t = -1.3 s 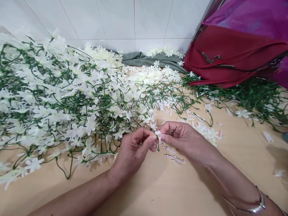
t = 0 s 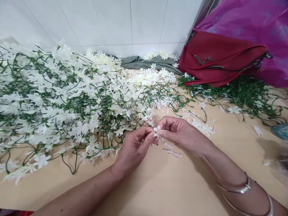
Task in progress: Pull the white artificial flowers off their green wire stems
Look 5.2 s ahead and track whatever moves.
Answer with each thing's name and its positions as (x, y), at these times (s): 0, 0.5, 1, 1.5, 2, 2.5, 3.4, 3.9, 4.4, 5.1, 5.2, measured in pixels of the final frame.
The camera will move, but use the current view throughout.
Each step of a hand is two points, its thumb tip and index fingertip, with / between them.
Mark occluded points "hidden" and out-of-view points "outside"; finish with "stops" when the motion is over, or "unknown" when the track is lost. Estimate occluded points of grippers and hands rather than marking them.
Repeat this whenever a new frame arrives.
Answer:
green wire stem: (156, 139) (153, 145) (154, 139) (154, 138) (155, 137) (158, 137) (154, 138) (152, 137) stops
small white artificial flower: (157, 130) (204, 150) (204, 150) (204, 150) (204, 150) (204, 150) hidden hidden hidden hidden hidden
small white artificial flower: hidden hidden hidden hidden hidden hidden (172, 120) (166, 117) (153, 122) (149, 125) (150, 125)
left hand: (154, 133)/(156, 140) (148, 128)/(143, 125) (146, 129)/(153, 130) (147, 129)/(151, 126) (147, 129)/(151, 127) (152, 136)/(160, 135) (148, 131)/(153, 128) (149, 131)/(152, 126) (148, 128)/(149, 130) (148, 125)/(149, 126) (149, 125)/(150, 127)
right hand: (154, 131)/(158, 133) (185, 107)/(184, 109) (179, 114)/(180, 117) (182, 107)/(183, 105) (201, 103)/(200, 103) (201, 113)/(203, 116) (172, 121)/(170, 119) (169, 118)/(170, 120) (160, 122)/(157, 122) (155, 128)/(155, 132) (155, 127)/(155, 131)

